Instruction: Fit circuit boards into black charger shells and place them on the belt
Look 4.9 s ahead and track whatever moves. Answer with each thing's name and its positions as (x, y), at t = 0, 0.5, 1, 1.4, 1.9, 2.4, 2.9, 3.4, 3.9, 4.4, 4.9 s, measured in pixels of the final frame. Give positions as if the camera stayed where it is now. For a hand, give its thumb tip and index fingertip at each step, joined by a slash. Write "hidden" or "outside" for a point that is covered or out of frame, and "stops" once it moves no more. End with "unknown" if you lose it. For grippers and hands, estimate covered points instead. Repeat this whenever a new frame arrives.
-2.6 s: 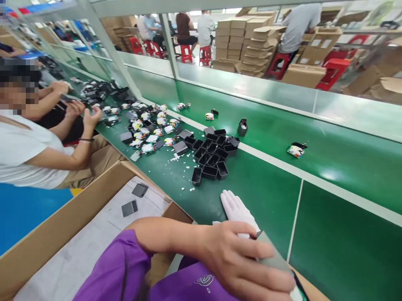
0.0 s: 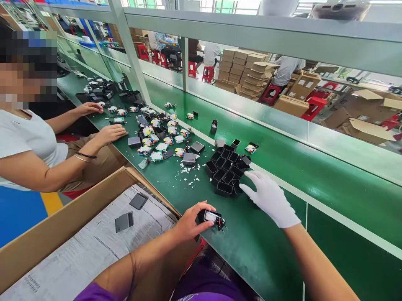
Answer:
black charger shell: (190, 158) (190, 158) (190, 158) (190, 158) (190, 158) (190, 158) (190, 158) (190, 158) (190, 158) (191, 153) (218, 144)
black charger shell: (197, 148) (197, 148) (197, 148) (197, 148) (197, 148) (197, 148) (197, 148) (193, 148) (221, 135) hidden hidden
black charger shell: (236, 144) (236, 144) (236, 144) (236, 144) (236, 144) (207, 121) (227, 140) hidden hidden hidden hidden
left hand: (212, 221)/(211, 210) (210, 220)/(210, 210) (211, 221)/(210, 210) (212, 223)/(211, 211) (212, 225)/(210, 213) (199, 226)/(205, 219) (209, 229)/(207, 215) (211, 228)/(208, 214) (202, 188)/(202, 179) (196, 156)/(195, 147) (215, 144)/(215, 139)
right hand: (240, 183)/(239, 174) (215, 168)/(214, 166) (201, 164)/(203, 161) (198, 163)/(201, 158) (212, 144)/(215, 143) (203, 131)/(203, 128) (225, 149)/(227, 147) (197, 157)/(190, 145) (220, 139)/(217, 136) (220, 144)/(222, 144) (224, 143)/(217, 140)

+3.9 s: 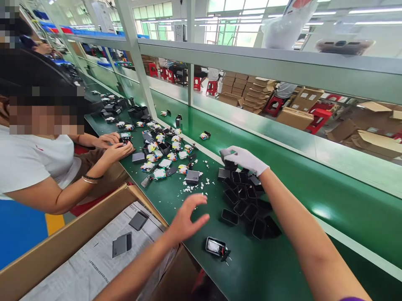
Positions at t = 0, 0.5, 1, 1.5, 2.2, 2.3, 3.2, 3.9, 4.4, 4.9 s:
black charger shell: (192, 176) (196, 170) (223, 162) (226, 167) stops
small white scraps: (193, 189) (193, 189) (193, 189) (193, 189) (193, 189) (193, 189) (193, 189) (193, 202) (193, 200) (190, 193)
left hand: (206, 212)/(207, 201) (201, 174)/(200, 164) (221, 161)/(220, 156) (188, 173)/(187, 163) (178, 156)/(178, 152) (179, 157)/(179, 152) (143, 142)/(149, 143) (157, 255)/(162, 246) (165, 252)/(167, 240) (174, 242)/(177, 229)
right hand: (225, 157)/(222, 154) (226, 161)/(227, 160) (229, 161)/(223, 157) (202, 174)/(203, 170) (200, 155)/(198, 151) (198, 157)/(199, 153) (181, 179)/(177, 176) (182, 198)/(182, 192) (185, 189)/(187, 188) (195, 179)/(197, 177)

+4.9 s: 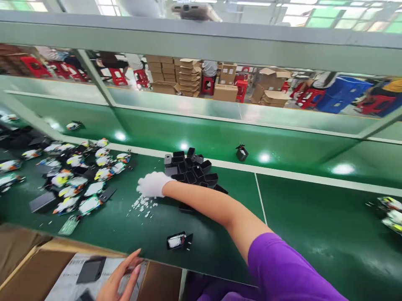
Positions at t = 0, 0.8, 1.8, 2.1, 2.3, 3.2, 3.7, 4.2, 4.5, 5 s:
black charger shell: (176, 242) (176, 242) (176, 242) (176, 242) (176, 242) (176, 242) (176, 242) (176, 242) (176, 242) (200, 234)
circuit board with black plug cap: (176, 242) (176, 242) (176, 242) (176, 242) (176, 242) (176, 242) (176, 242) (176, 242) (176, 242) (205, 231)
small white scraps: (144, 204) (153, 195) (145, 204) (148, 201) (150, 199) (142, 196) (137, 195) stops
left hand: (139, 265)/(141, 249) (163, 241)/(169, 231) (162, 240)/(169, 230) (163, 241)/(169, 231) (163, 240)/(170, 231) (163, 246)/(168, 239) (161, 244)/(167, 238) (161, 242)/(168, 237) (164, 246)/(166, 235) (203, 234)/(202, 225)
right hand: (142, 188)/(146, 184) (168, 182)/(169, 177) (148, 220)/(134, 195) (134, 211)/(126, 207) (139, 190)/(139, 188) (132, 207)/(138, 186) (148, 163)/(159, 156) (119, 206)/(118, 200) (132, 183)/(124, 181) (225, 245)/(219, 213)

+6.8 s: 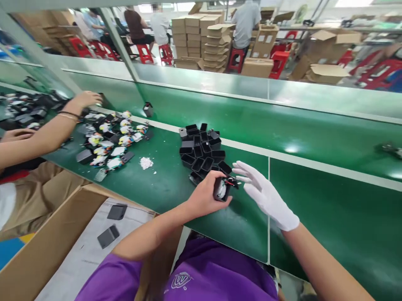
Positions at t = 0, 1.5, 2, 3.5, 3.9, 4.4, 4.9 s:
black charger shell: (220, 189) (243, 195) (190, 168) (169, 204) (152, 172) (157, 164) (147, 167)
circuit board with black plug cap: (223, 189) (264, 194) (276, 188) (275, 181) (223, 164) (170, 147) (166, 149)
left hand: (226, 195)/(225, 177) (249, 209)/(250, 189) (204, 178)/(197, 155) (176, 209)/(178, 189) (159, 173)/(160, 160) (162, 167)/(163, 148) (128, 161)/(155, 155)
right hand: (241, 181)/(235, 161) (271, 193)/(279, 196) (279, 180)/(278, 182) (279, 184)/(275, 172) (222, 174)/(221, 149) (164, 155)/(167, 141) (166, 160)/(163, 142)

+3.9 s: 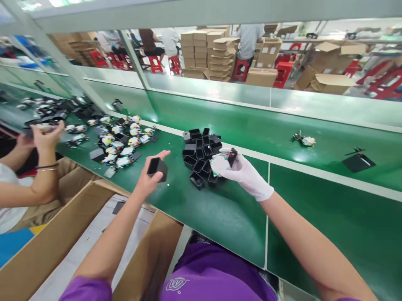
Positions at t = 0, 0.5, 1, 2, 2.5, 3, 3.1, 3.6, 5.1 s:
black charger shell: (157, 169) (162, 162) (154, 164) (175, 173) (244, 191) (246, 194) (245, 195) stops
circuit board with black plug cap: (221, 164) (176, 147) (172, 149) (196, 171) (279, 187) (264, 196) (260, 197) stops
left hand: (163, 170)/(165, 159) (167, 165)/(168, 149) (138, 158)/(161, 154) (163, 156)/(199, 162) (257, 213)/(252, 184) (256, 209)/(254, 186) (255, 210)/(255, 187) (254, 212)/(255, 189) (257, 210)/(260, 190)
right hand: (220, 172)/(220, 151) (169, 154)/(172, 143) (170, 159)/(169, 142) (191, 181)/(193, 147) (273, 193)/(276, 173) (255, 205)/(265, 184) (252, 207)/(261, 186) (253, 207)/(260, 185) (252, 204)/(256, 191)

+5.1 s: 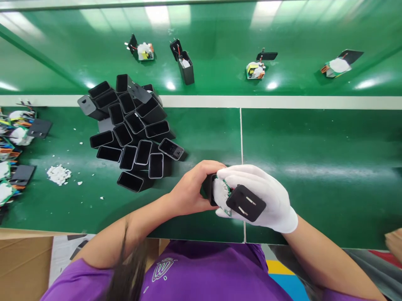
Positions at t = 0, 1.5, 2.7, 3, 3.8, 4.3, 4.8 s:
black charger shell: (210, 189) (213, 184) (212, 184) (222, 173) (220, 173) (202, 165) (207, 163)
circuit board with black plug cap: (223, 193) (223, 185) (220, 183) (224, 178) (226, 180) (199, 143) (212, 146)
left hand: (227, 198)/(227, 174) (225, 198)/(223, 168) (231, 198)/(226, 171) (220, 190)/(228, 158) (220, 177)/(223, 164) (194, 145)/(218, 160) (191, 141)/(227, 169)
right hand: (216, 205)/(217, 191) (217, 211)/(221, 156) (209, 196)/(207, 170) (213, 188)/(212, 158) (213, 182)/(207, 159) (212, 176)/(213, 155) (207, 184)/(209, 145)

